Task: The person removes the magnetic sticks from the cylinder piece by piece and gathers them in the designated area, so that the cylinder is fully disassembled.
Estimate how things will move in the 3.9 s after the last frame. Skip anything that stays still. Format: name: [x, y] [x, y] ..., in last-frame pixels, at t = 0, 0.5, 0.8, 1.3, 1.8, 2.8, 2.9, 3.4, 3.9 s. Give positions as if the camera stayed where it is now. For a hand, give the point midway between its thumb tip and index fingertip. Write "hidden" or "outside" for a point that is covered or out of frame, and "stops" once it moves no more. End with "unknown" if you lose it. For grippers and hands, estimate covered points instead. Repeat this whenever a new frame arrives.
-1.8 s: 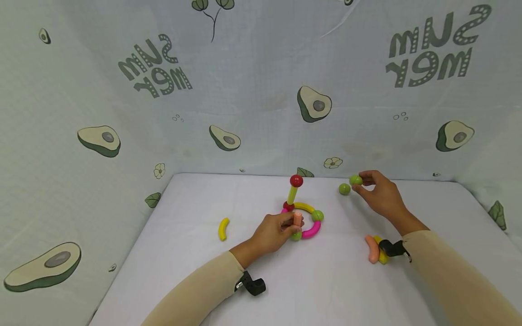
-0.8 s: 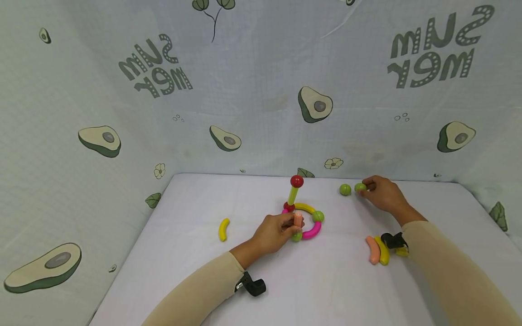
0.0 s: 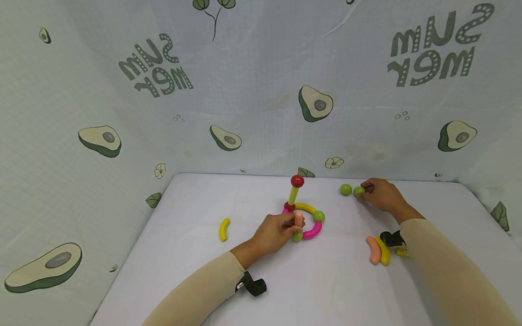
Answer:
left hand: [313, 228] [313, 228] [313, 227] [314, 228] [314, 228] [305, 214] [301, 208] [301, 195] [305, 194]
right hand: [373, 193] [373, 184] [364, 179] [334, 199] [312, 216] [312, 205] [313, 200] [313, 182] [307, 182]

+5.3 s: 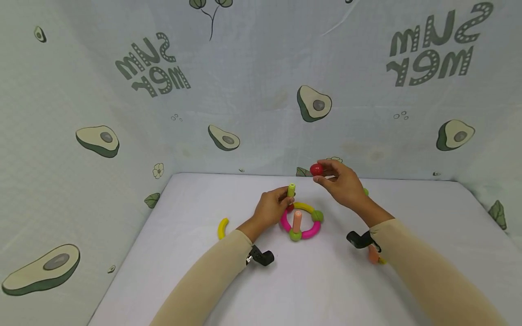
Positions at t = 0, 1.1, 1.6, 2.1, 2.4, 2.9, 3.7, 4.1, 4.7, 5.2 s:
red ball: [316, 169] [365, 173] [381, 178] [378, 188] [376, 191] stops
left hand: [303, 196] [303, 196] [303, 196] [303, 196] [303, 196] [303, 195] [300, 193] [295, 198] [304, 229] [306, 236]
right hand: [327, 171] [379, 174] [394, 180] [394, 190] [390, 193] [389, 193] [351, 187] [332, 200] [310, 218] [306, 221]

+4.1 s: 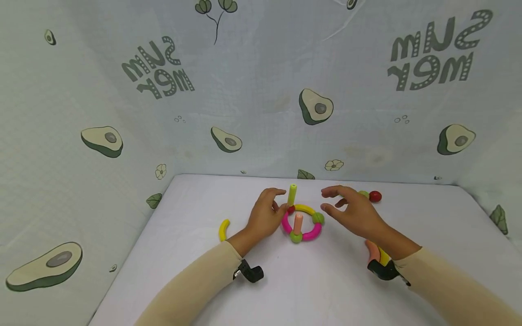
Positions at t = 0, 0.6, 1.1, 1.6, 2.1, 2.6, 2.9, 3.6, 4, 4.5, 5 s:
straight peach stick: [298, 225] [298, 225] [298, 225] [299, 225] [304, 213] [319, 214] [329, 216] [346, 217] [358, 218] [374, 223] [389, 229]
left hand: [296, 200] [305, 230] [307, 238] stops
right hand: [333, 202] [311, 219] [307, 223] [309, 222] [318, 210] [338, 213] [353, 221] [368, 222] [381, 223] [398, 228] [413, 232]

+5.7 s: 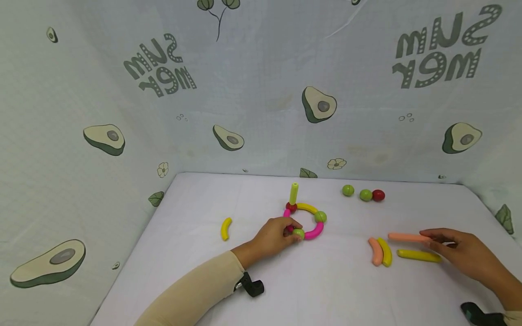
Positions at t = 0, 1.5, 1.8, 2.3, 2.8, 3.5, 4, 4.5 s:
straight peach stick: [409, 238] [414, 248] stops
left hand: [312, 236] [311, 236] [303, 229] [298, 209] [302, 206] stops
right hand: [435, 240] [440, 242] [439, 237] [408, 218] [375, 208] [332, 188] [308, 188] [302, 191]

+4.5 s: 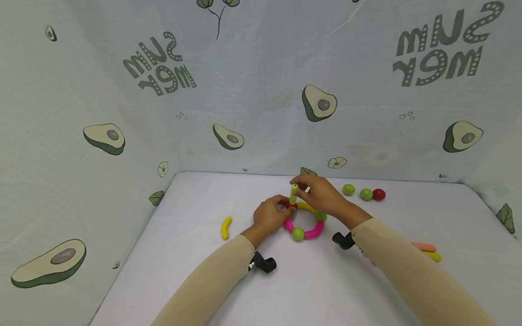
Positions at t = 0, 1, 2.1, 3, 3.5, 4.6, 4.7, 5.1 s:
straight lime-green stick: [294, 194] [297, 193] [308, 184] [335, 201] [347, 206] [377, 219] [380, 220] [390, 223]
right hand: [302, 190] [309, 190] [326, 179] [357, 205] [369, 209] [400, 224] [404, 225] [414, 228]

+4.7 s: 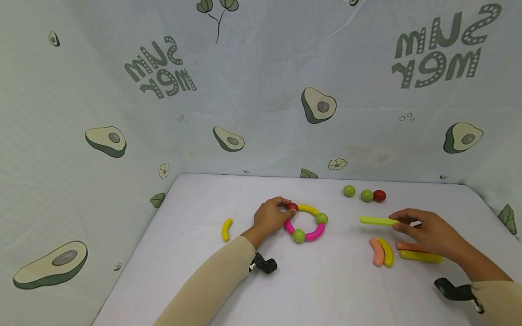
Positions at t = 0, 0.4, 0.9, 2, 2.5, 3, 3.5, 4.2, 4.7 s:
straight lime-green stick: [380, 221] [390, 224] [401, 230] [412, 238] stops
left hand: [303, 209] [304, 209] [303, 209] [303, 209] [303, 209] [300, 209] [300, 226] [303, 231] [302, 231]
right hand: [404, 226] [414, 229] [427, 233] [438, 241] [442, 241] [417, 225] [368, 216] [310, 221] [302, 223]

